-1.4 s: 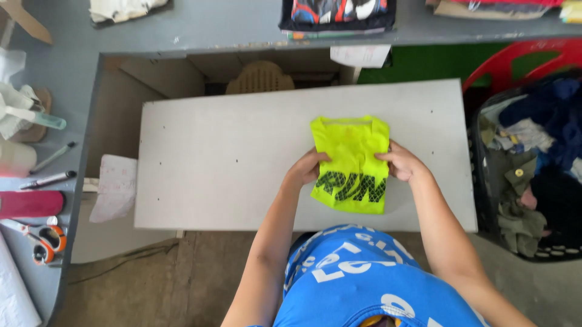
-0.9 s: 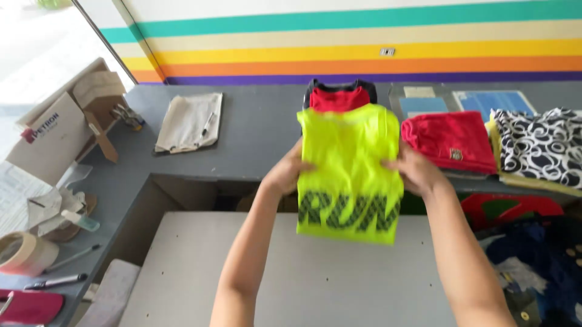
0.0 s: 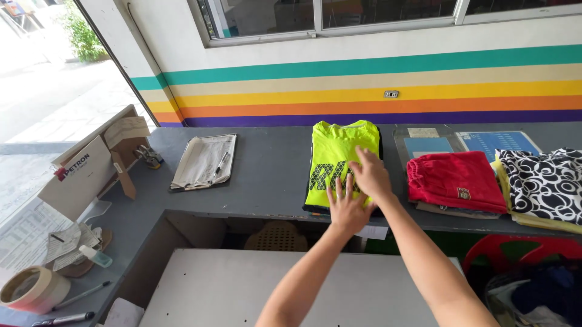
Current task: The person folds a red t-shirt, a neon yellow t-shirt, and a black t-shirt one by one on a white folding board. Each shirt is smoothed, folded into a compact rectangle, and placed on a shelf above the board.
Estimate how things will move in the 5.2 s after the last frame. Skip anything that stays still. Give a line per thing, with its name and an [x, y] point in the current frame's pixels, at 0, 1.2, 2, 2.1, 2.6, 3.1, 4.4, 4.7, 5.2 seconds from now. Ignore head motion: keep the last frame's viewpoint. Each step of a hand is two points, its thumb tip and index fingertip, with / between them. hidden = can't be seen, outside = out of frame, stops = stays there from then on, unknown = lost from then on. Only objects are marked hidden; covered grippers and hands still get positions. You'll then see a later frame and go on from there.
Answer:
black short-sleeved shirt: hidden outside outside outside outside outside [392, 316] [399, 323] outside
left hand: [371, 201]/[365, 179] outside outside [443, 318]/[454, 324] [327, 292]/[328, 298] [325, 324]/[313, 308] [287, 311]/[289, 308] [296, 301]/[295, 289] [370, 309]/[367, 298]
right hand: [351, 161]/[362, 145] outside outside outside outside outside outside outside outside

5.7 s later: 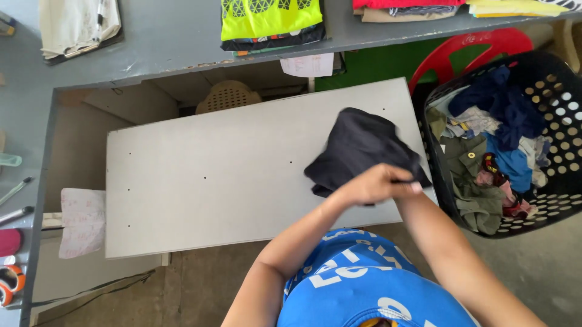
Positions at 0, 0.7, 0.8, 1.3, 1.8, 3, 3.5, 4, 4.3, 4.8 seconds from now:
black short-sleeved shirt: [361, 148] [358, 164] [347, 157] [344, 145] [326, 153] [351, 159] [350, 161] [346, 163] [349, 165] [357, 153]
left hand: [413, 186]/[407, 185] [324, 129]/[349, 130] [310, 134]/[329, 136] [278, 144]/[276, 135] [319, 152]/[331, 143] [312, 138]/[325, 130] [289, 135]/[311, 124] [324, 134]/[351, 143] [327, 137]/[356, 144] [332, 143]/[332, 135]
right hand: [357, 148]/[350, 145] [355, 142]/[346, 145] [377, 130]/[365, 130] [428, 111]/[406, 111] [366, 146]/[369, 128] [402, 153]/[398, 147] [388, 163]/[388, 154] [358, 148]/[351, 148] [367, 137]/[358, 144] [384, 137]/[380, 121]

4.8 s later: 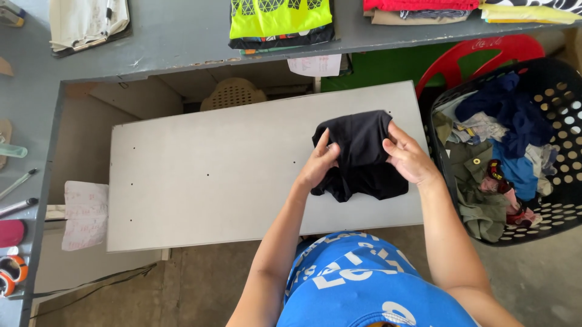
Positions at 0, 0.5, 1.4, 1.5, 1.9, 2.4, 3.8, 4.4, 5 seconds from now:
black short-sleeved shirt: [359, 154] [358, 151] [365, 152] [364, 153] [362, 154] [358, 163] [348, 175] [351, 172] [379, 149]
left hand: [335, 143]/[335, 136] [337, 164]/[333, 163] [294, 143]/[291, 131] [289, 142]/[285, 133] [293, 143]/[290, 136] [291, 133]/[323, 132] [323, 140]/[337, 146] [322, 142]/[335, 148] [341, 181]/[336, 165]
right hand: [387, 139]/[384, 122] [386, 123]/[389, 99] [404, 118]/[396, 119] [408, 116]/[400, 118] [406, 118]/[399, 120] [387, 134]/[389, 138] [379, 149]/[368, 135] [376, 153]/[377, 122] [433, 104]/[417, 100]

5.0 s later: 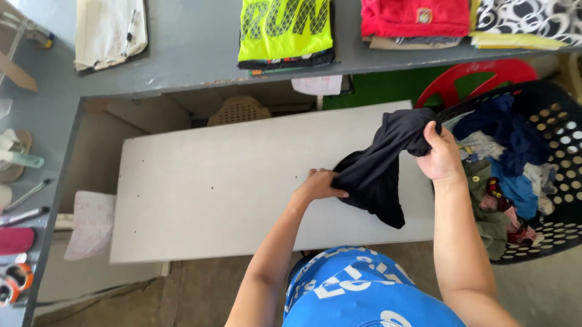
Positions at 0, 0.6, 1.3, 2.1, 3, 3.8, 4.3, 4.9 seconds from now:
black short-sleeved shirt: [380, 165] [356, 134] [361, 159] [340, 166] [332, 168] [330, 168] [324, 167] [318, 181]
left hand: [344, 196]/[338, 180] [267, 123]/[260, 118] [251, 152]/[251, 145] [301, 183]/[305, 182] [289, 199]/[288, 197] [306, 201]/[305, 187] [281, 198]/[280, 192] [264, 213]/[265, 204]
right hand: [431, 123]/[416, 119] [474, 113]/[454, 102] [483, 138]/[470, 136] [375, 190]/[373, 191] [380, 191]/[381, 189] [371, 197]/[360, 195] [369, 195]/[358, 187] [358, 212]/[353, 194]

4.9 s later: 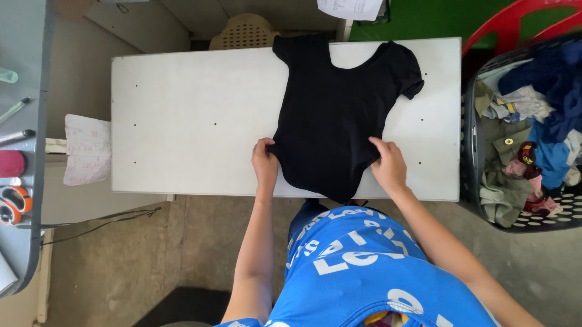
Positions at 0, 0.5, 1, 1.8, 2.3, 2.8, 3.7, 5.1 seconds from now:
black short-sleeved shirt: [335, 120] [320, 123] [331, 115] [378, 102] [371, 169] [385, 87] [343, 112] [343, 139]
left hand: [269, 150]/[270, 141] [244, 146]/[253, 140] [287, 86]/[272, 86] [299, 29]/[297, 44] [313, 120]/[315, 127] [284, 50]/[298, 34] [311, 131]/[304, 115] [302, 103]/[299, 85]
right hand: [375, 160]/[374, 139] [375, 166]/[371, 165] [373, 112]/[386, 123] [464, 53]/[460, 70] [433, 150]/[425, 148] [474, 94]/[444, 81] [417, 116]/[415, 103] [428, 89]/[434, 94]

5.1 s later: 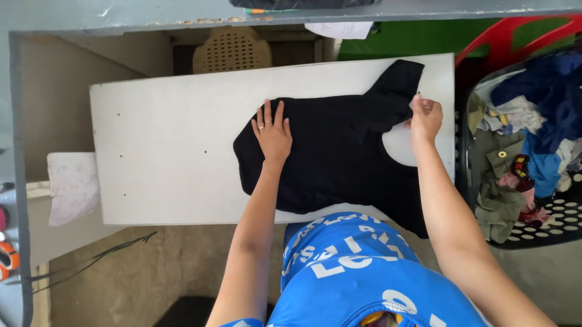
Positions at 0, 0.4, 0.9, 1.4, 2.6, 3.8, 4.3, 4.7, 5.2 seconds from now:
left hand: [288, 119]/[283, 101] [374, 88]/[380, 68] [399, 69]/[404, 46] [377, 114]/[383, 91] [238, 153]/[223, 150] [271, 189]/[259, 186] [272, 150]/[255, 137] [292, 172]/[277, 154] [298, 180]/[280, 161]
right hand: [417, 98]/[423, 101] [409, 83]/[416, 72] [444, 83]/[443, 66] [423, 110]/[424, 106] [345, 125]/[357, 98] [336, 131]/[344, 107] [349, 149]/[357, 125] [402, 152]/[416, 132] [397, 165]/[416, 145]

